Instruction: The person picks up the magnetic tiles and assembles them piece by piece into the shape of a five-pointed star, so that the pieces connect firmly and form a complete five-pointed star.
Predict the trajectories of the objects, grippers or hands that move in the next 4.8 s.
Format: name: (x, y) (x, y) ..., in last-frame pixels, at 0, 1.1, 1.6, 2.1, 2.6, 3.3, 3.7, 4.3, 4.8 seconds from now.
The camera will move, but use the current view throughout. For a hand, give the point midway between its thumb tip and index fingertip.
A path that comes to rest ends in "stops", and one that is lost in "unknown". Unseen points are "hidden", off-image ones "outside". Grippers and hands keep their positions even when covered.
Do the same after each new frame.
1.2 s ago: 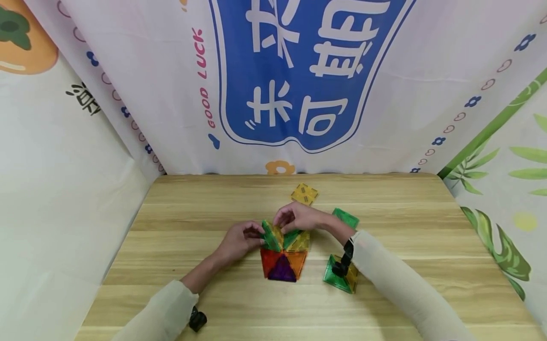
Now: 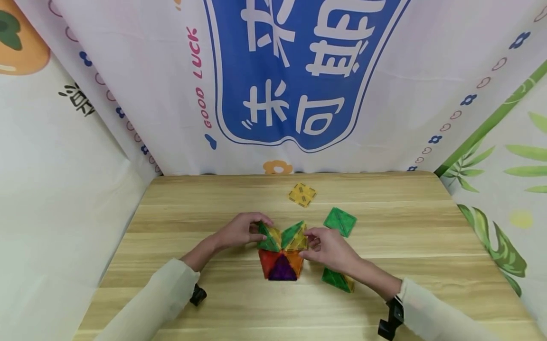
multicolored magnetic tile star base: (282, 255) (287, 243) stops
green and yellow magnetic tile pair: (270, 238) (277, 256) (276, 256) (271, 257) stops
green and yellow magnetic tile pair: (338, 278) (338, 278) (338, 278) (338, 278) (338, 272) (337, 269) (336, 267) (334, 263) (313, 240)
left hand: (263, 233) (266, 257) (279, 250) (310, 259) (319, 265) (323, 261) (319, 260) (317, 258) (297, 233)
right hand: (293, 244) (276, 238) (293, 234) (327, 250) (336, 266) (332, 267) (330, 267) (332, 262) (313, 238)

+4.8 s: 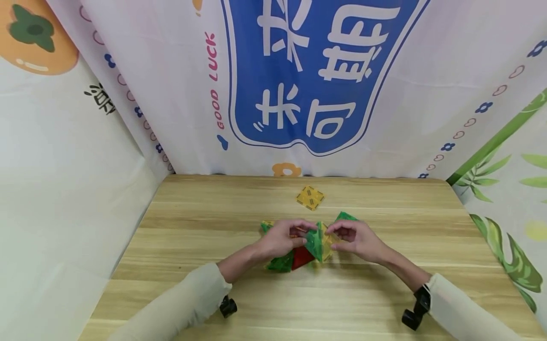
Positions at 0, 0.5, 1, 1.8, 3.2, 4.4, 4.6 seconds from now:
green and yellow magnetic tile pair: (279, 262) (279, 262) (279, 262) (279, 262) (301, 268) (321, 265) (321, 265)
green and yellow magnetic tile pair: (320, 242) (301, 218) (298, 217) (297, 222) (290, 226) (284, 245) (284, 245)
left hand: (304, 235) (286, 211) (282, 210) (283, 216) (280, 217) (277, 208) (282, 201)
right hand: (320, 241) (301, 217) (298, 216) (297, 221) (289, 262) (309, 211) (308, 201)

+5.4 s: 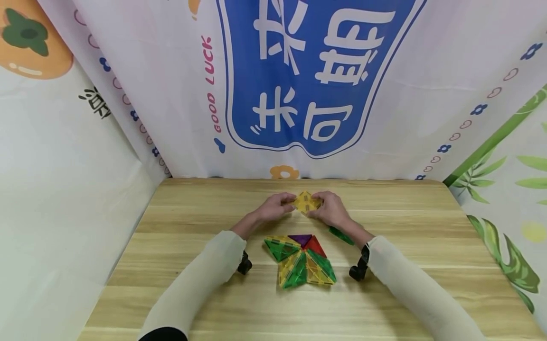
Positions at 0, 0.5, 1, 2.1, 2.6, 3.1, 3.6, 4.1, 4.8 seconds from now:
green and yellow magnetic tile pair: (319, 268) (319, 268) (319, 268) (319, 268) (319, 268) (321, 269) (320, 266) (325, 259) (329, 259)
yellow magnetic tile pair: (306, 203) (302, 208) (300, 208) (301, 226) (298, 230) (298, 231) (294, 233) (285, 246) (286, 249)
left hand: (288, 201) (287, 204) (287, 205) (287, 221) (287, 224) (295, 224) (292, 232) (281, 244) (301, 220)
right hand: (301, 205) (297, 210) (298, 210) (301, 226) (301, 228) (311, 250) (319, 268) (326, 257) (344, 227)

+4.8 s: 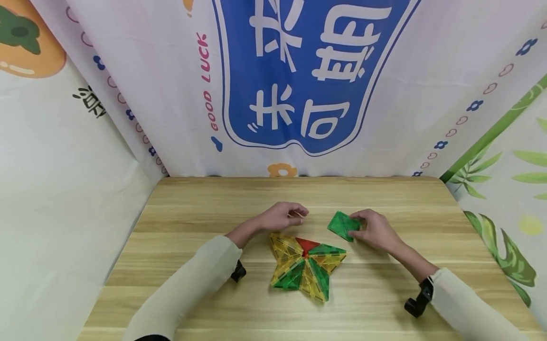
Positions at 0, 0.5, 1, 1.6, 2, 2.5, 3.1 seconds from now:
green magnetic tile pair: (344, 225) (333, 222) (323, 220) (319, 221) (314, 226) (309, 220) (308, 230)
right hand: (342, 225) (329, 221) (318, 221) (314, 222) (309, 223) (309, 217) (309, 231)

